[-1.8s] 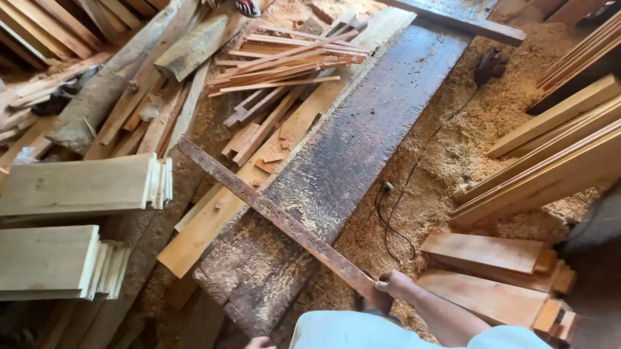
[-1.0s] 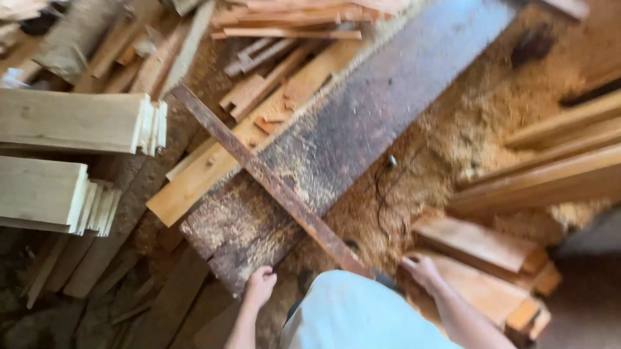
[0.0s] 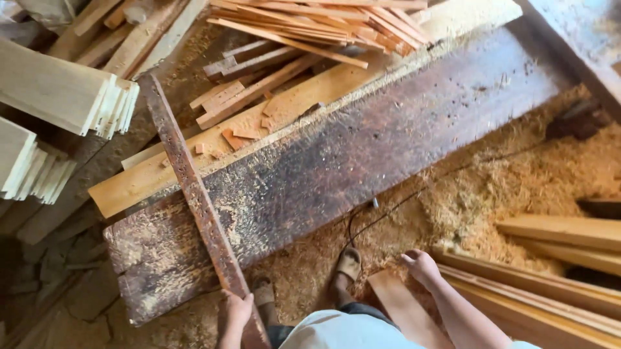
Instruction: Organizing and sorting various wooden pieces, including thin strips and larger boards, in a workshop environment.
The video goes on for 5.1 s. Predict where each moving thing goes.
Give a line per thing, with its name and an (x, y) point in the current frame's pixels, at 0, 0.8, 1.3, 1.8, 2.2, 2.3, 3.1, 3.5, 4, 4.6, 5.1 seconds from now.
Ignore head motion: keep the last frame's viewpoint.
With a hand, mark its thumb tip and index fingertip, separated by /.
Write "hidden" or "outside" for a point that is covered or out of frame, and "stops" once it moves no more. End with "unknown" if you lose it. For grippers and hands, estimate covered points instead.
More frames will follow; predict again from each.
loose bunch of thin wooden strips: (289, 29) (289, 29) (289, 29) (289, 29) (289, 29) (289, 29) (283, 14) (285, 19) (293, 70) (284, 140) (282, 140)
bundle of long thin wooden strips: hidden hidden hidden hidden hidden hidden hidden hidden hidden (319, 90) (432, 58)
left hand: (251, 293)/(229, 297) (296, 173)/(283, 161) (341, 150)/(334, 141) (366, 130)/(355, 130) (358, 139)/(348, 141) (353, 126)/(344, 129) (324, 18)/(314, 41) (318, 19)/(313, 42) (316, 109)/(304, 113) (284, 197)/(264, 193) (320, 180)/(304, 172)
right hand: (400, 255)/(403, 256) (458, 246)/(458, 251) (474, 197)/(473, 202) (458, 76)/(458, 78) (414, 25)/(415, 18) (405, 10)/outside (344, 22)/(346, 15) (327, 39)/(335, 35) (318, 113)/(323, 117) (341, 143)/(342, 137) (434, 113)/(442, 117)

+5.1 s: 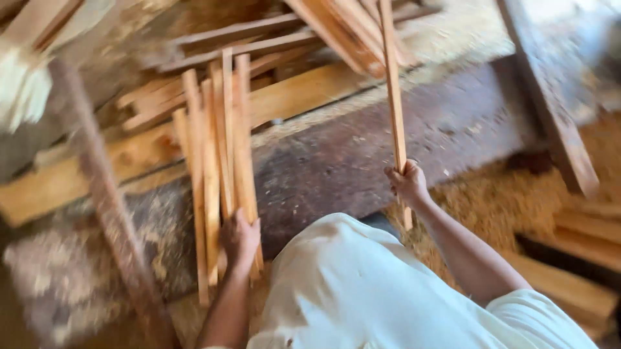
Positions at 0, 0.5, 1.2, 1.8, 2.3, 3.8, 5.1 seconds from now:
loose bunch of thin wooden strips: (219, 170) (221, 158) (217, 172) (217, 176) (205, 189) (206, 181) (208, 166)
bundle of long thin wooden strips: (395, 107) (434, 158) (393, 113) (361, 112) (352, 92) (418, 147) (455, 117)
left hand: (256, 221)/(240, 210) (257, 216)/(240, 209) (249, 223)/(246, 229) (263, 223)/(257, 226) (304, 176)/(305, 187) (196, 252)/(192, 247) (229, 197)/(228, 201)
right hand: (386, 169)/(394, 173) (415, 203)/(419, 208) (385, 187)/(391, 193) (348, 167)/(357, 172) (330, 138)/(343, 133) (408, 217)/(414, 219) (409, 181)/(417, 181)

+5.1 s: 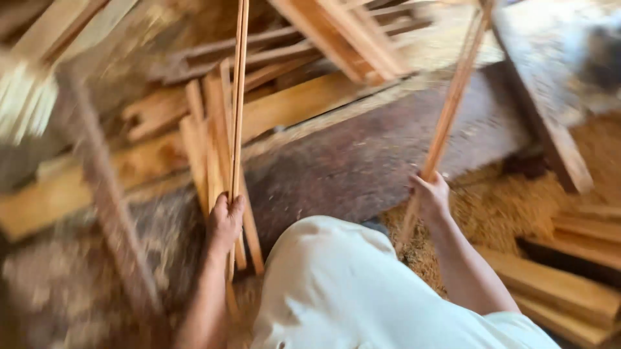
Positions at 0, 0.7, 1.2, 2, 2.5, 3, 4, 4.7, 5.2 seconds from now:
loose bunch of thin wooden strips: (215, 165) (215, 165) (217, 173) (213, 177) (219, 165) (219, 165) (217, 175) (201, 180) (201, 180)
bundle of long thin wooden strips: (451, 111) (430, 110) (415, 151) (432, 142) (457, 94) (450, 102) (451, 134) (494, 102) (502, 95)
left hand: (237, 195)/(235, 199) (363, 178)/(355, 165) (219, 249)/(208, 247) (213, 240)/(218, 254) (270, 217)/(272, 210) (245, 214)/(232, 206) (238, 222)/(234, 218) (394, 176)/(380, 168) (477, 195)/(445, 158)
right hand: (410, 175)/(418, 174) (392, 139)/(406, 131) (399, 198)/(410, 199) (407, 194)/(416, 192) (411, 144)/(424, 145) (408, 149)/(420, 148) (422, 172)/(435, 172) (451, 138)/(456, 139) (451, 138)/(461, 137)

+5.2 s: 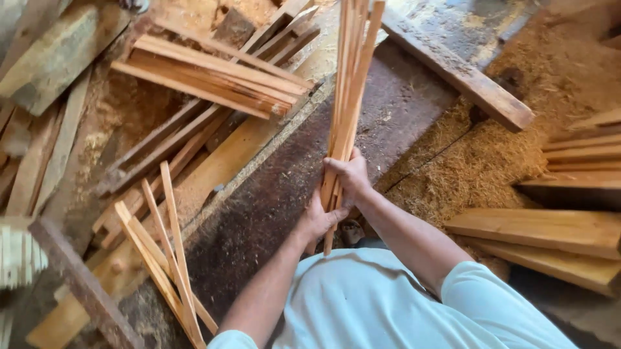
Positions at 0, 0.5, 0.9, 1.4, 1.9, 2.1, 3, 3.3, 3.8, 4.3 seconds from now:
loose bunch of thin wooden strips: (167, 257) (167, 257) (167, 257) (168, 241) (177, 254) (189, 262) (158, 301) (171, 301) outside outside
bundle of long thin wooden strips: (347, 107) (315, 148) (350, 157) stops
left hand: (355, 211)/(329, 180) (321, 238)/(288, 214) (221, 330)/(196, 341) (204, 311)/(172, 323) (203, 343)/(202, 340) outside outside outside outside outside
right hand: (327, 159)/(342, 151) (320, 158)/(333, 140) (347, 178)/(355, 168) (312, 235)/(335, 213) (273, 279)/(278, 276) (218, 290)/(230, 288) outside/(133, 345) (154, 333)/(157, 317) outside outside

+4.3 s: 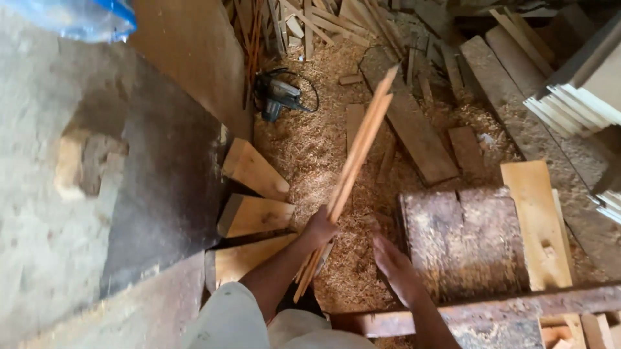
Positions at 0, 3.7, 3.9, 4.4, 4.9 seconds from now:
left hand: (335, 229)/(331, 211) outside outside outside outside
right hand: (376, 250)/(375, 232) outside outside outside outside

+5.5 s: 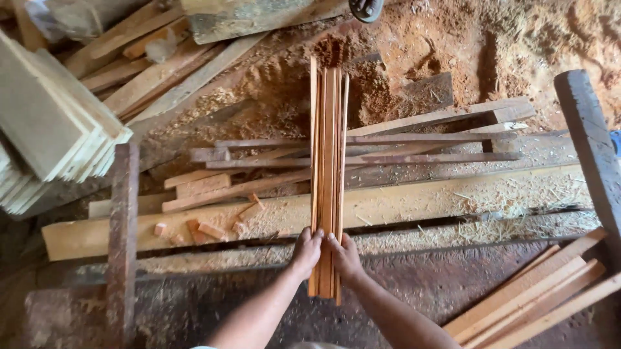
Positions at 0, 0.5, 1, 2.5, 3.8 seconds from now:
stack of reddish wooden slats: (328, 179) (293, 292) (274, 308) (292, 306) (289, 322)
pair of thin wooden slats: hidden hidden (310, 328) (350, 324) (354, 339)
single thin wooden slat: hidden hidden hidden (262, 296) (221, 323)
left hand: (321, 226)/(320, 233) outside outside outside outside
right hand: (328, 234)/(328, 238) outside outside outside outside

